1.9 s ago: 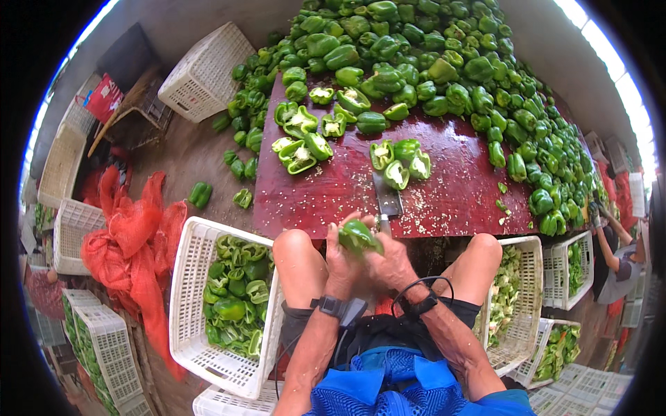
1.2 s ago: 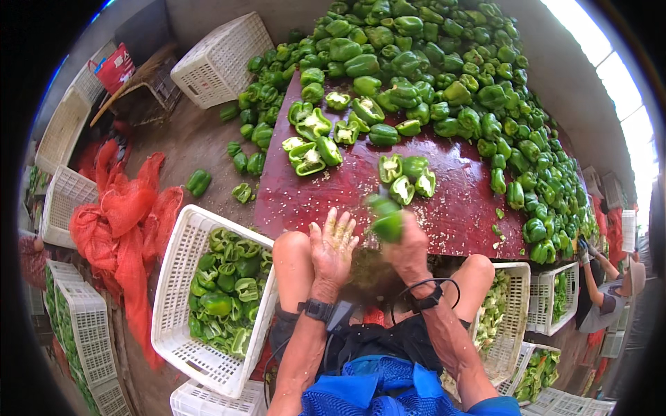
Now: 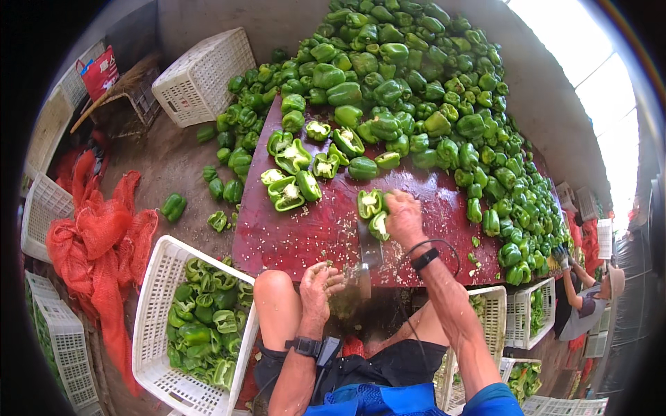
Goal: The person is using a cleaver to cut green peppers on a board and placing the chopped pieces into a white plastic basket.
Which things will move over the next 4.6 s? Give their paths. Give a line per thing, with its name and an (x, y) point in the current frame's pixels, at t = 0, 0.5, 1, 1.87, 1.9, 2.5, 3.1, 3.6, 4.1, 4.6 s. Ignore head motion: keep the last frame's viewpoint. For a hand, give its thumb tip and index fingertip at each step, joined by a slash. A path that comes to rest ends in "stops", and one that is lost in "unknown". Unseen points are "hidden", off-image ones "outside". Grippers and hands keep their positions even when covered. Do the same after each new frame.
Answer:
green pepper half: (389, 200) (401, 194) (334, 292) (335, 275) (337, 275) (342, 287) (393, 303) (415, 270) (212, 293) hidden
left hand: (323, 268)/(325, 264) (326, 271)/(329, 263) (321, 269)/(341, 269) (347, 278)/(346, 271) (349, 278)/(348, 270) (336, 275)/(343, 268) (385, 290)/(389, 276) (348, 271)/(353, 261) (235, 296)/(213, 276) (223, 328)/(215, 316)
right hand: (389, 213)/(384, 202) (399, 203)/(402, 188) (346, 291)/(338, 278) (331, 283)/(340, 275) (333, 282)/(342, 274) (429, 292)/(424, 288) (393, 308)/(389, 299) (399, 278)/(403, 266) (328, 253)/(330, 244) (305, 197)/(317, 189)

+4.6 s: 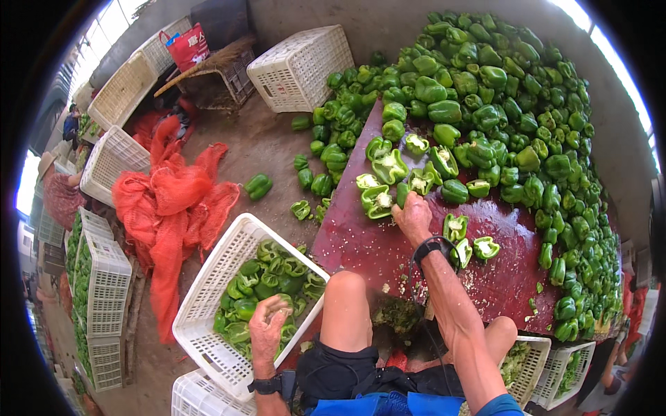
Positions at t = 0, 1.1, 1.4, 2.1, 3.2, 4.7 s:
green pepper half: (404, 194) (400, 299) (404, 297) (399, 308) hidden (455, 321)
left hand: (284, 312)/(279, 299) (397, 287)/(407, 287) (400, 288)/(408, 290) (397, 290)/(403, 287) (397, 293)/(400, 293) (450, 327)/(455, 309)
right hand: (395, 207)/(407, 202) (407, 310)/(412, 295) (413, 306)/(416, 293) (401, 311)/(410, 289) (411, 309)/(411, 296) (446, 335)/(444, 330)

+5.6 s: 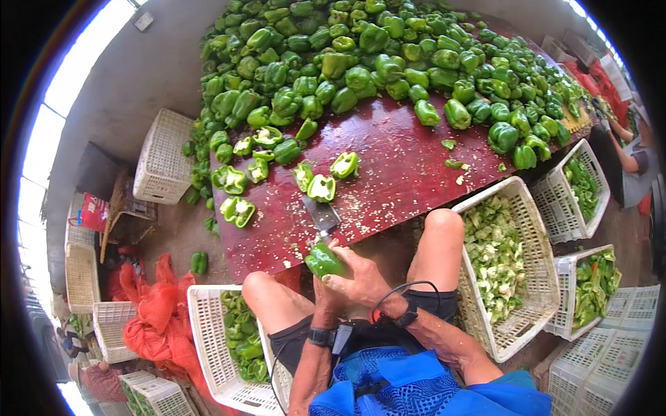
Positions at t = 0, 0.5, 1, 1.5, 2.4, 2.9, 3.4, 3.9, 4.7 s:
green pepper half: (325, 263) (420, 149) (480, 192) hidden hidden hidden hidden hidden hidden
green pepper half: (322, 188) (322, 188) (322, 188) (323, 185) (310, 272) (312, 288) (318, 296) (322, 296) (307, 276)
left hand: (341, 264)/(338, 247) (320, 261)/(321, 254) (318, 261)/(320, 255) (317, 264)/(320, 258) (295, 264)/(306, 249) (312, 272)/(321, 256) (319, 276)/(327, 265) (320, 266)/(322, 256) (284, 268)/(311, 250)
right hand: (330, 275)/(333, 247) (418, 169)/(431, 145) (474, 200)/(485, 190) (331, 192)/(344, 184) (320, 286)/(323, 270) (318, 299)/(317, 284) (323, 304)/(325, 296) (336, 306)/(348, 299) (456, 242)/(466, 235)

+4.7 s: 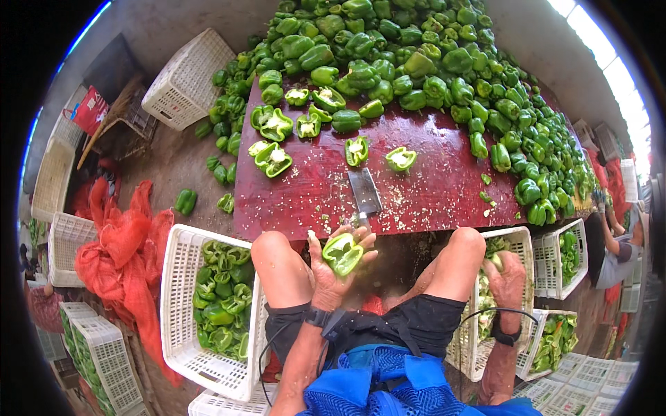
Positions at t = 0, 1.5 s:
green pepper half: (341, 254) (431, 193)
left hand: (312, 238)/(347, 228) (355, 242)/(357, 238)
right hand: (484, 263)/(492, 259) (439, 199)/(443, 195)

